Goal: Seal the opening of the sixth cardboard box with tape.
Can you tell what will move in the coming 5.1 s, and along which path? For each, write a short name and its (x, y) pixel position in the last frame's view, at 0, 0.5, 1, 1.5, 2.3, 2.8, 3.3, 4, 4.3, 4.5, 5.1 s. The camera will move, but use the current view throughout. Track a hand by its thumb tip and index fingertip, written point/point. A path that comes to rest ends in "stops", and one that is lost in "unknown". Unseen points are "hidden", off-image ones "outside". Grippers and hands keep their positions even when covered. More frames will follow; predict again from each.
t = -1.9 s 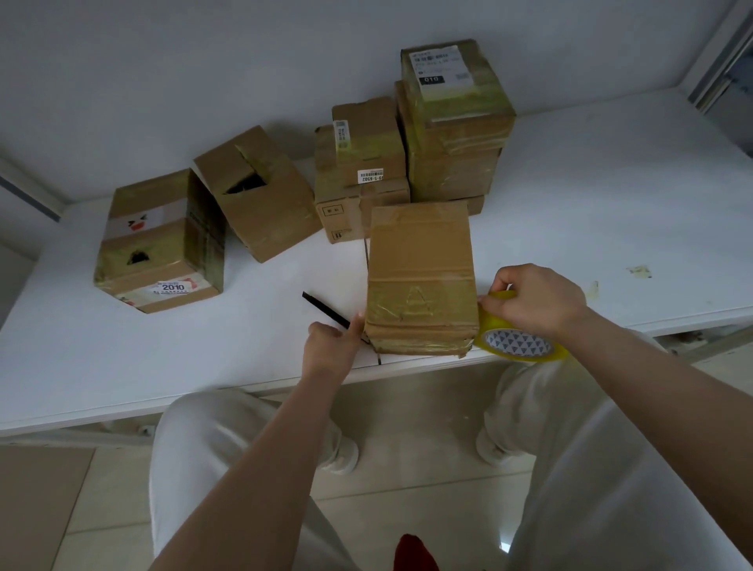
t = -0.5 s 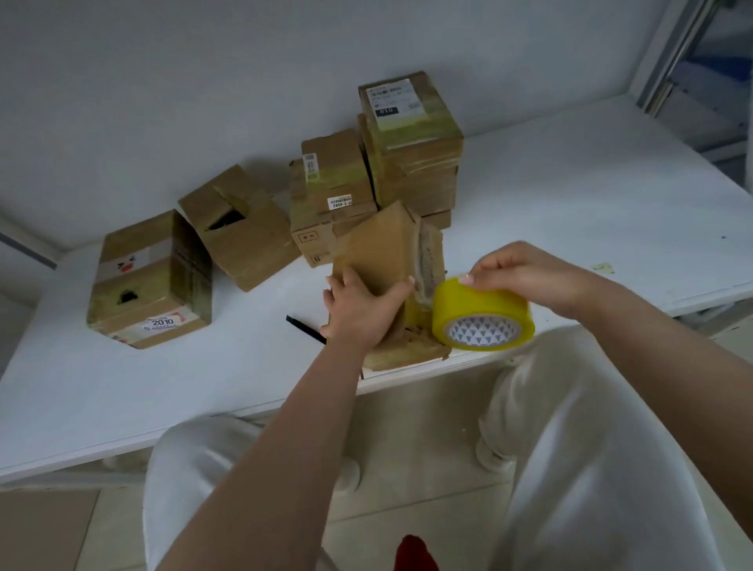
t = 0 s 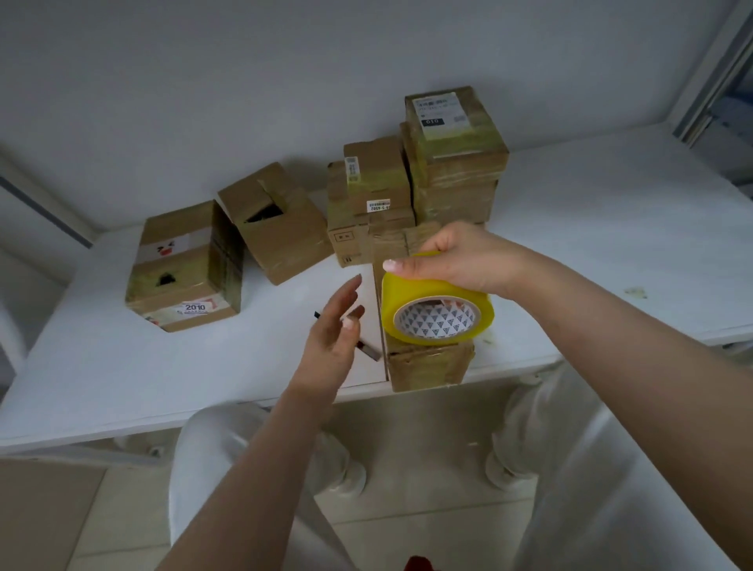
yellow tape roll: (437, 306) (487, 293) (518, 344) (500, 351) (423, 310) (552, 313) (528, 338) (510, 304) (477, 289) (431, 291) (525, 297)
left hand: (362, 300)/(361, 278) (447, 358)/(399, 276) (452, 355)/(397, 274) (454, 298)/(398, 257) (433, 366)/(394, 272) (429, 362)/(398, 280) (434, 362)/(400, 280) (451, 346)/(399, 272) (423, 341)/(388, 283) (416, 351)/(397, 274) (420, 350)/(399, 289)
right hand: (381, 262)/(409, 284) (427, 249)/(464, 268) (469, 308)/(501, 325) (476, 313)/(483, 331) (385, 278)/(390, 292) (495, 282)/(529, 301) (479, 309)/(505, 322) (453, 287)/(462, 289) (422, 287)/(404, 266) (368, 287)/(367, 266) (456, 265)/(500, 278)

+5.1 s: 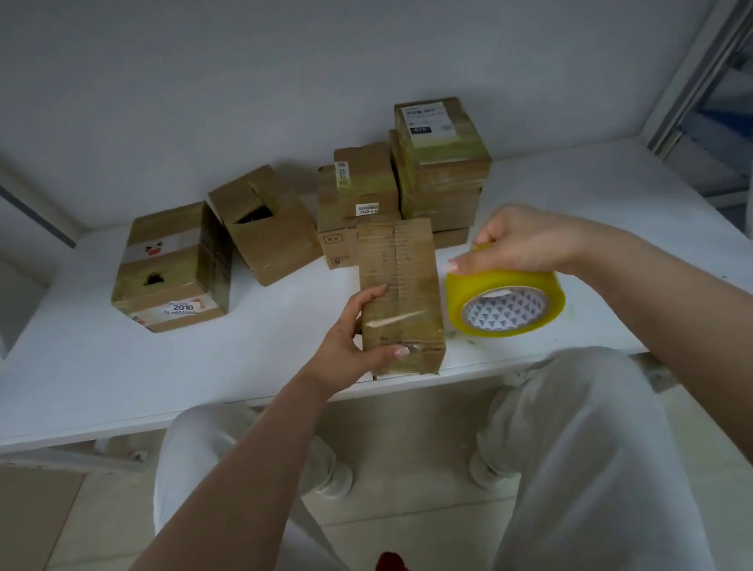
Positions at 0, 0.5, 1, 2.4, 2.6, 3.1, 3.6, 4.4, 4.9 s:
taped cardboard box with shipping label: (401, 299) (407, 293) (402, 290) (423, 308) (423, 307) (403, 303) (354, 305) (331, 308) (338, 304)
yellow tape roll: (504, 297) (488, 336) (491, 326) (535, 328) (525, 339) (496, 322) (393, 296) (430, 314) (415, 337)
left hand: (405, 348)/(386, 290) (415, 354)/(394, 288) (449, 349)/(440, 269) (408, 346)/(383, 292) (405, 349)/(380, 294) (361, 315)/(359, 296) (359, 328)/(323, 258) (336, 341)/(310, 279) (360, 292)/(307, 254)
right hand: (439, 266)/(481, 278) (451, 306)/(473, 318) (461, 284)/(471, 305) (487, 301)/(516, 317) (484, 310)/(507, 324) (448, 297)/(480, 307) (328, 280)/(366, 282) (388, 290)/(412, 300) (384, 306)/(399, 318)

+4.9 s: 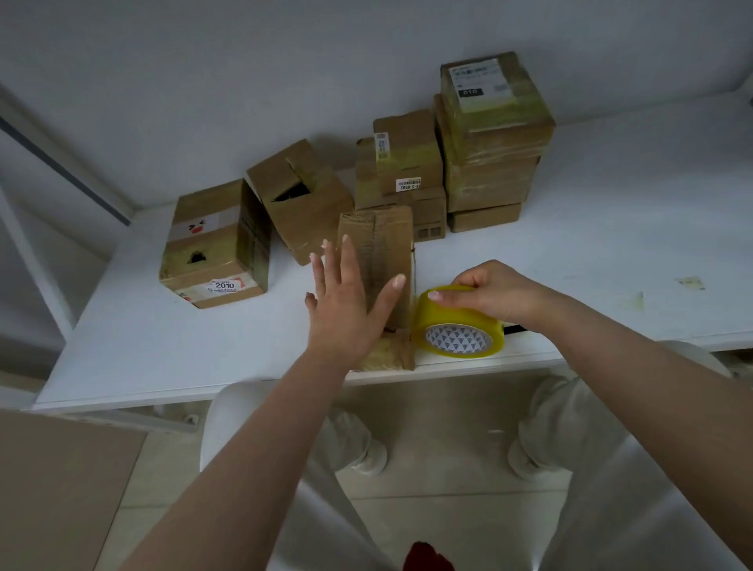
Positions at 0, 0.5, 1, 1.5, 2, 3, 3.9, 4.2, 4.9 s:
taped cardboard box with shipping label: (376, 287) (370, 285) (354, 272) (350, 267) (356, 284) (360, 313) (348, 300) (344, 304) (347, 297)
yellow tape roll: (459, 325) (450, 319) (494, 310) (500, 309) (492, 320) (486, 344) (371, 293) (360, 296) (433, 317)
left hand: (400, 275)/(344, 234) (386, 276)/(326, 248) (330, 260)/(315, 247) (307, 254)/(316, 251) (312, 273)/(331, 275) (435, 346)/(361, 281) (351, 331)/(314, 252) (366, 346)/(340, 267) (403, 344)/(365, 243)
right hand: (426, 291)/(441, 304) (437, 276)/(450, 300) (453, 266)/(484, 289) (460, 264)/(478, 284) (450, 282)/(477, 299) (436, 315)/(478, 327) (307, 254)/(354, 270) (310, 260)/(353, 274) (389, 286)/(415, 297)

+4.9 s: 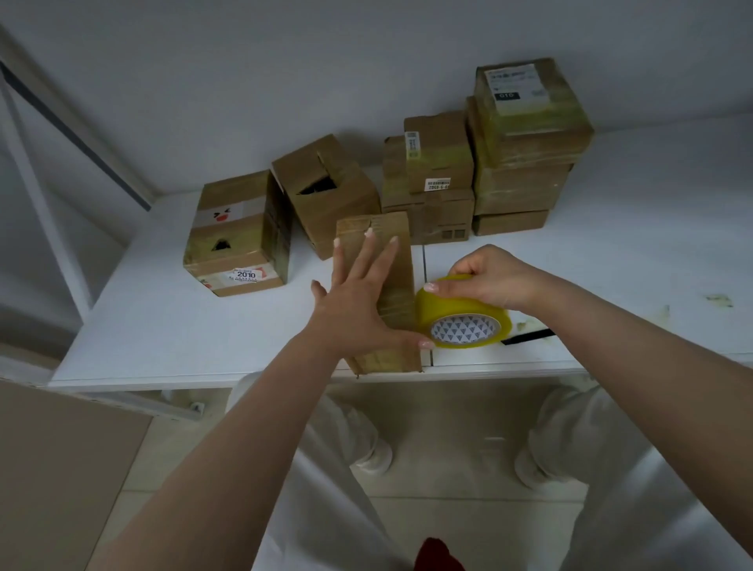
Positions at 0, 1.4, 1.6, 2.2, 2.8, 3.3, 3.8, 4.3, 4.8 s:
taped cardboard box with shipping label: (379, 292) (401, 302) (401, 301) (394, 308) (402, 304) (413, 308) stops
yellow tape roll: (462, 317) (506, 307) (503, 313) (481, 360) (498, 391) (507, 395) (496, 393) (493, 397) (498, 400)
black utility knife: (532, 337) (532, 337) (532, 337) (532, 337) (532, 337) (618, 310) (675, 227) (540, 318) (462, 329)
left hand: (432, 342)/(397, 239) (385, 347)/(370, 290) (384, 348)/(370, 290) (445, 295)/(423, 257) (455, 298)/(432, 258) (556, 328)/(549, 312) (566, 243)/(561, 252) (452, 285)/(429, 293) (432, 304)/(444, 329)
right hand: (421, 283)/(443, 297) (457, 278)/(489, 291) (459, 289)/(490, 299) (452, 328)/(474, 349) (471, 363)/(468, 344) (491, 369)/(475, 354) (483, 366)/(473, 353) (465, 356)/(464, 350) (461, 352)/(468, 353)

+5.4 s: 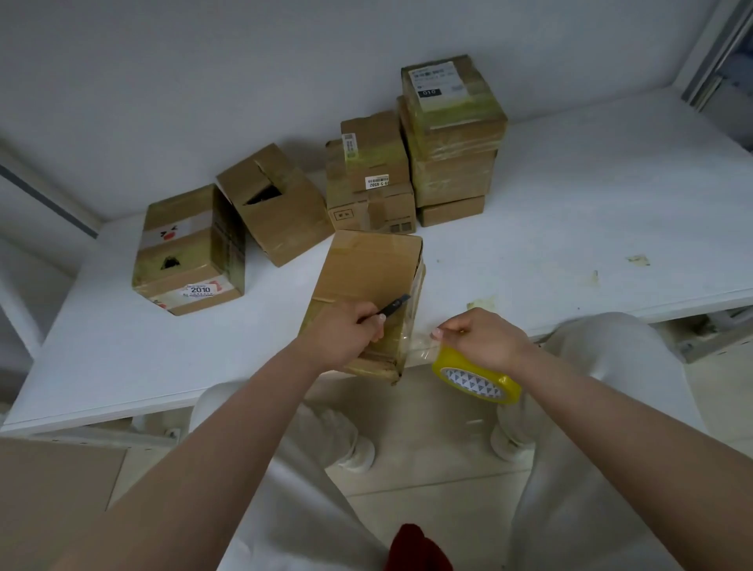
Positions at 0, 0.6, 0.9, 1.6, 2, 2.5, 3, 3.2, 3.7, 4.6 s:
yellow tape roll: (475, 374) (473, 377) (471, 396) (483, 399) (498, 375) (543, 322) (570, 273) (566, 267) (556, 267) (560, 264)
black utility knife: (381, 313) (401, 330) (396, 329) (398, 295) (372, 297) (457, 236) (467, 223) (471, 233) (480, 232) (289, 316)
left hand: (382, 312)/(383, 335) (393, 330)/(385, 342) (388, 328)/(379, 343) (410, 321)/(381, 300) (403, 311)/(383, 302) (495, 260)/(473, 268) (488, 233)/(476, 240) (496, 246)/(476, 251) (493, 247)/(462, 231) (289, 319)/(290, 337)
right hand: (432, 328)/(431, 338) (436, 323)/(430, 339) (436, 340)/(429, 348) (454, 344)/(448, 347) (473, 312)/(462, 319) (508, 272)/(505, 263) (529, 241)/(548, 248) (526, 234)/(542, 246) (525, 223)/(546, 231) (417, 305)/(431, 313)

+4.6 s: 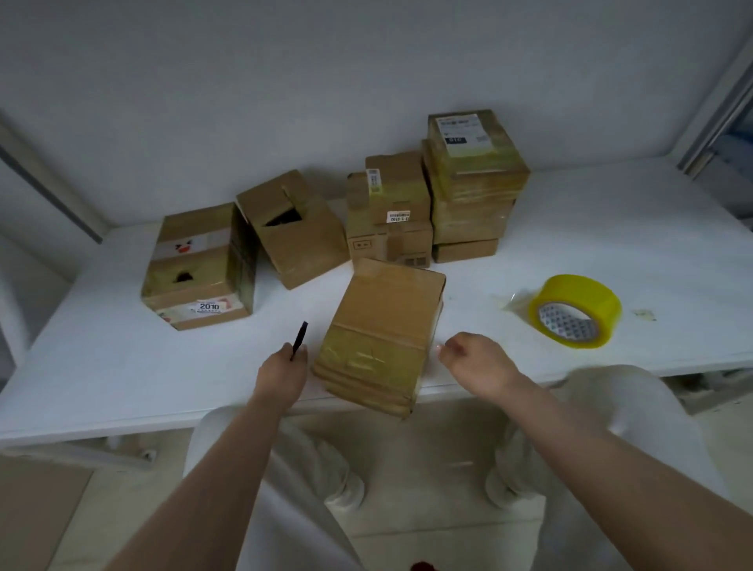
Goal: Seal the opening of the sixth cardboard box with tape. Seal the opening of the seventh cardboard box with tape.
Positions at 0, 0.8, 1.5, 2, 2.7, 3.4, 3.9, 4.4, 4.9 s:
taped cardboard box with shipping label: (380, 337) (380, 286) (379, 128) (388, 146) stops
black utility knife: (298, 341) (298, 363) (297, 382) stops
cardboard box with triangular hole: (293, 228) (293, 228) (293, 228) (293, 228) (295, 226) (296, 269) (293, 262) (334, 301) (430, 336)
left hand: (301, 345)/(299, 363) (353, 334)/(324, 295) (349, 127)/(342, 163) (333, 207)/(325, 202) (295, 268)/(292, 230) (259, 310)/(277, 281) (270, 296)/(261, 274) (300, 322)/(295, 304) (404, 389)/(403, 362)
right hand: (435, 342)/(445, 351) (402, 313)/(411, 347) (428, 127)/(420, 155) (411, 178)/(419, 180) (362, 252)/(370, 255) (336, 296)/(353, 285) (316, 292)/(320, 261) (396, 294)/(383, 284) (480, 354)/(494, 367)

